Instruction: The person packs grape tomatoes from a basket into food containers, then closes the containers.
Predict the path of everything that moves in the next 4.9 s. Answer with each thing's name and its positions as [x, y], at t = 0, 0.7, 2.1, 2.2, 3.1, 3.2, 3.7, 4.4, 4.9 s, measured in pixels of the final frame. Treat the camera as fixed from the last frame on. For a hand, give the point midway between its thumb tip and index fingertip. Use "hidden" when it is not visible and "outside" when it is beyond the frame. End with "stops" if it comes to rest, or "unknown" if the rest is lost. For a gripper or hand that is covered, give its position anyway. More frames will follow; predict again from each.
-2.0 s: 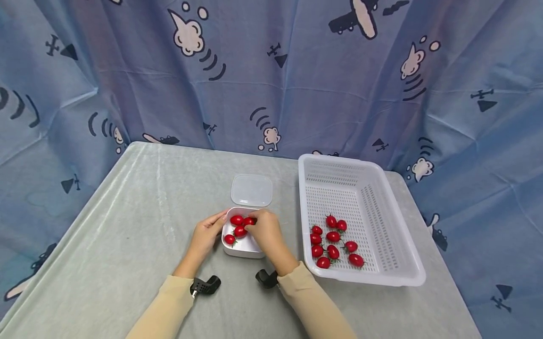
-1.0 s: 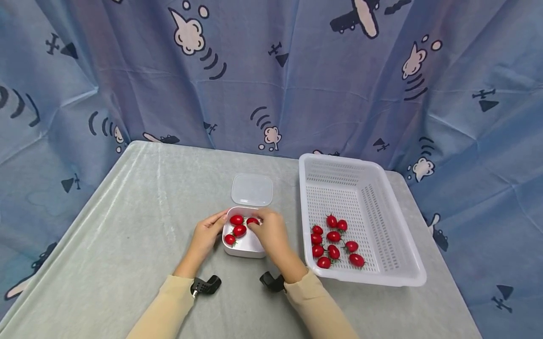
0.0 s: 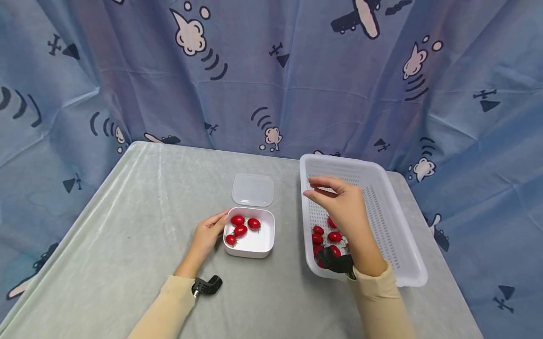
red grape tomato: [331, 222] [331, 222] [331, 222] [331, 222] [332, 219] [332, 219] [332, 218] [317, 195] [282, 200]
right hand: [315, 186] [336, 190] [340, 213] [340, 215] [337, 218] [337, 218] [337, 216] [326, 194] [290, 198]

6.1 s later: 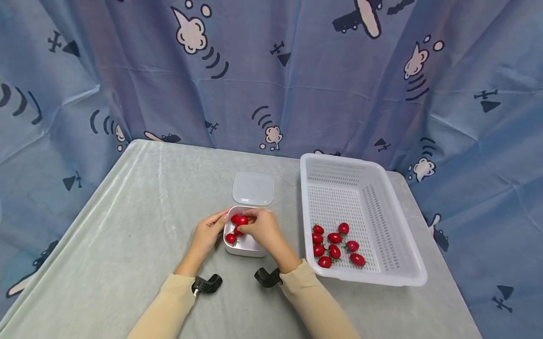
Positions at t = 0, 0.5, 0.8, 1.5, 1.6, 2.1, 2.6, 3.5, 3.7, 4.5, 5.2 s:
red grape tomato: [242, 222] [237, 223] [235, 224] [233, 229] stops
right hand: [250, 222] [244, 223] [245, 222] [271, 206] [279, 203] [314, 190] [343, 189] [353, 199] [352, 204] [352, 221] [345, 225]

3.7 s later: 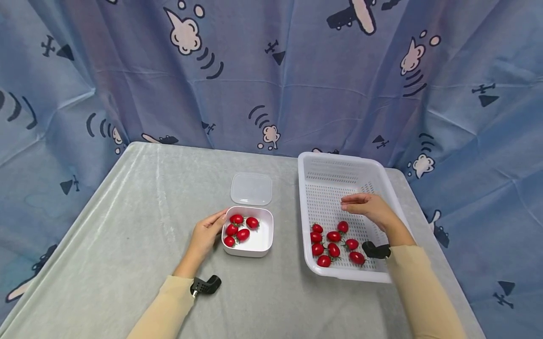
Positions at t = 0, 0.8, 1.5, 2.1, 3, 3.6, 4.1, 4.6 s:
red grape tomato: [343, 227] [343, 227] [339, 224] [332, 207] [298, 201] [268, 203] [254, 207] [250, 216]
right hand: [350, 202] [351, 220] [344, 224] [338, 206] [305, 200] [274, 204] [260, 208] [256, 216]

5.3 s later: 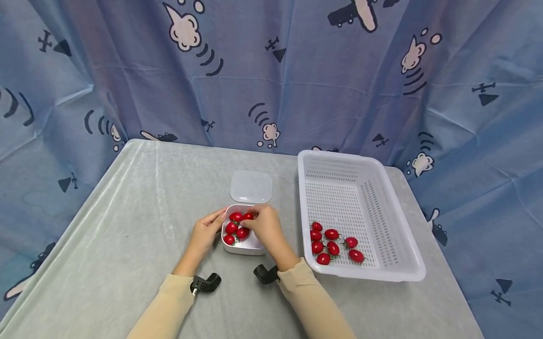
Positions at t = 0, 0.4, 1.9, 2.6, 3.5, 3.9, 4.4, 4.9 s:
red grape tomato: [249, 218] [246, 225] [254, 234] stops
right hand: [253, 218] [256, 213] [324, 193] [334, 190] [329, 214] [325, 222] [323, 224] [320, 225]

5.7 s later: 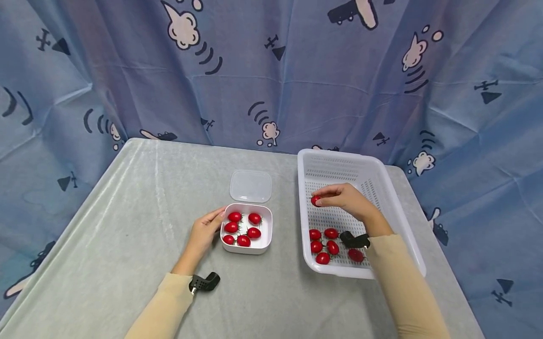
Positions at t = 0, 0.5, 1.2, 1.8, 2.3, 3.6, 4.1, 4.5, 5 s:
red grape tomato: [316, 201] [301, 196] [271, 192] [245, 190] [245, 206] [247, 221] stops
right hand: [324, 199] [309, 195] [279, 191] [253, 188] [251, 205] [253, 220] [254, 212] [281, 202] [318, 199]

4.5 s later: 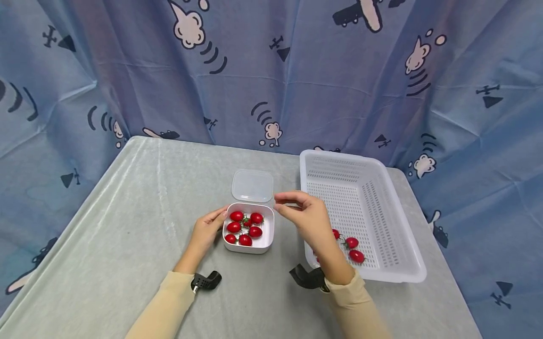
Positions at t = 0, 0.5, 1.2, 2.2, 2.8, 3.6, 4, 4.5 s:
red grape tomato: [335, 234] [335, 234] [335, 234] [335, 234] [335, 234] [330, 228] [327, 212] [309, 207]
right hand: [285, 202] [321, 200] [340, 196] [340, 216] [337, 229] [336, 227] [335, 211] [317, 206]

